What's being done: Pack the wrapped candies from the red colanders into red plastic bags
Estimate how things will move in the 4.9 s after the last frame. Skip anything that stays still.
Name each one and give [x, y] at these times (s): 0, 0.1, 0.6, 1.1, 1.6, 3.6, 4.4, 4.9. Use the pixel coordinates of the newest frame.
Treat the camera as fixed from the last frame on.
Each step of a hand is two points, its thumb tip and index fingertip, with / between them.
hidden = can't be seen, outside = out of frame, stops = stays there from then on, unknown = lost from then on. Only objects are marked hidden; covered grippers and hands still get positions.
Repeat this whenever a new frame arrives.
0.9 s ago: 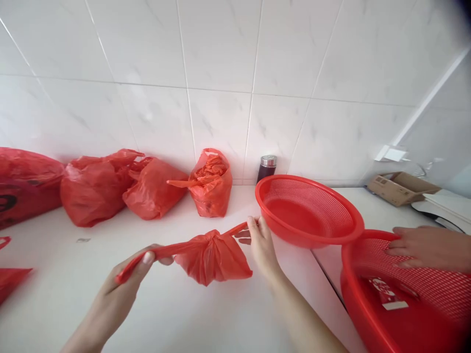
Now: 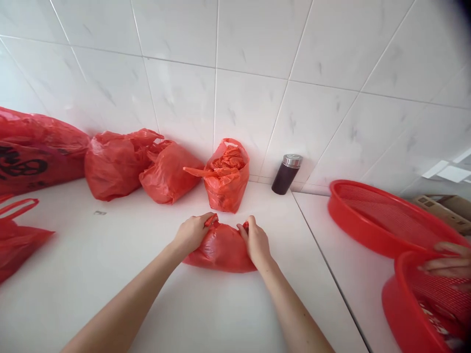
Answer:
red plastic bag: [221, 249] [222, 246] [222, 243] [225, 248] [224, 248] [63, 243] stops
red bag stuffed with spare bags: [226, 178] [226, 178] [226, 178] [226, 178] [226, 178] [226, 178] [227, 177] [231, 170]
left hand: [208, 225]/[216, 224] [209, 223]/[214, 228] [209, 219]/[215, 216] [209, 225]/[222, 214] [210, 232]/[222, 226] [61, 213]/[56, 198] [232, 147]/[229, 143] [231, 133]/[226, 129]
right hand: [242, 225]/[245, 229] [243, 225]/[247, 230] [250, 221]/[254, 229] [243, 231]/[252, 230] [249, 234]/[254, 231] [256, 224]/[259, 224] [255, 223]/[255, 222] [255, 222]/[255, 222]

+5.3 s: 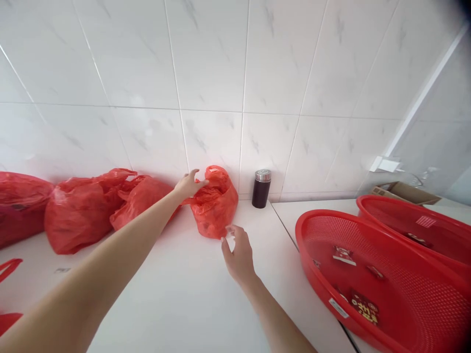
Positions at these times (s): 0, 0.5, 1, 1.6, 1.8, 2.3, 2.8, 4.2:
red plastic bag: hidden hidden [220, 176] [256, 190] [255, 191] [329, 268] [396, 328] [282, 277]
crumpled red plastic bag: hidden hidden hidden hidden hidden [250, 216] [269, 267] [246, 220]
left hand: [204, 181]/[200, 175] [193, 165]/[190, 165] [200, 179]/[197, 179] [204, 178]/[201, 174] [224, 174]/[224, 161] [238, 205]/[249, 196] [284, 310]/[282, 271] [219, 295]/[234, 271]
right hand: [227, 237]/[228, 227] [207, 204]/[209, 206] [221, 183]/[227, 180] [292, 164]/[295, 169] [285, 163]/[289, 168] [406, 161]/[413, 171] [454, 259]/[463, 265] [346, 242]/[360, 238]

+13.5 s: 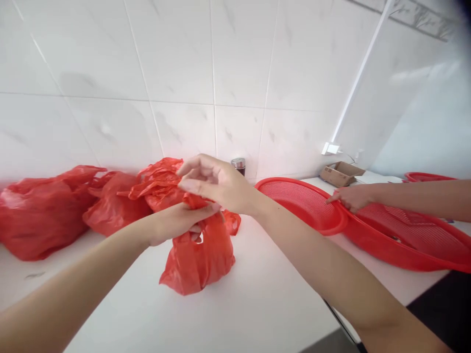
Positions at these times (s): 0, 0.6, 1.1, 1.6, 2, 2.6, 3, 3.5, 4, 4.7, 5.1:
red plastic bag: [197, 255] [180, 248] [195, 257] [189, 247] [195, 247] [198, 245] [201, 256] [202, 256] [202, 253] [192, 250] [187, 251]
right hand: [187, 190]/[184, 183] [200, 217]/[199, 211] [200, 215]/[195, 217] [215, 225]/[224, 228] [208, 233]/[218, 230] [219, 234]/[223, 228] [212, 240]/[220, 235] [217, 234]/[224, 230] [223, 237]/[221, 232] [222, 222]/[231, 229] [220, 224]/[229, 229]

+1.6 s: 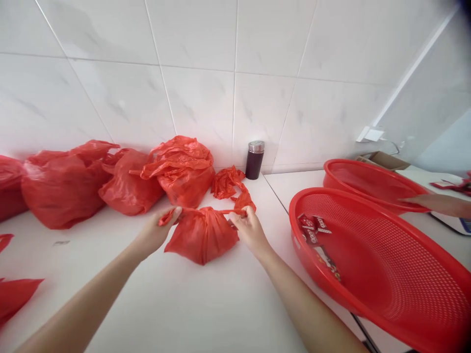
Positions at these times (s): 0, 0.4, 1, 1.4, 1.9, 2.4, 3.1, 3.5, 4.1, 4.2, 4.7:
red plastic bag: [202, 235] [208, 234] [211, 230] [214, 243] [215, 244] [214, 239] [205, 238] [200, 239] [95, 303] [69, 319] outside
left hand: [184, 208]/[190, 217] [194, 209]/[195, 214] [205, 209]/[204, 219] [199, 223]/[205, 216] [200, 222]/[205, 223] [204, 218]/[210, 219] [181, 216]/[180, 230] [156, 227]/[160, 237] unknown
right hand: [231, 215]/[240, 219] [222, 221]/[233, 218] [232, 222]/[237, 216] [226, 229]/[233, 224] [232, 223]/[239, 219] [236, 225]/[234, 220] [238, 212]/[247, 220] [236, 214]/[246, 220] [248, 213]/[249, 205] [247, 218]/[247, 212] [242, 214]/[244, 211]

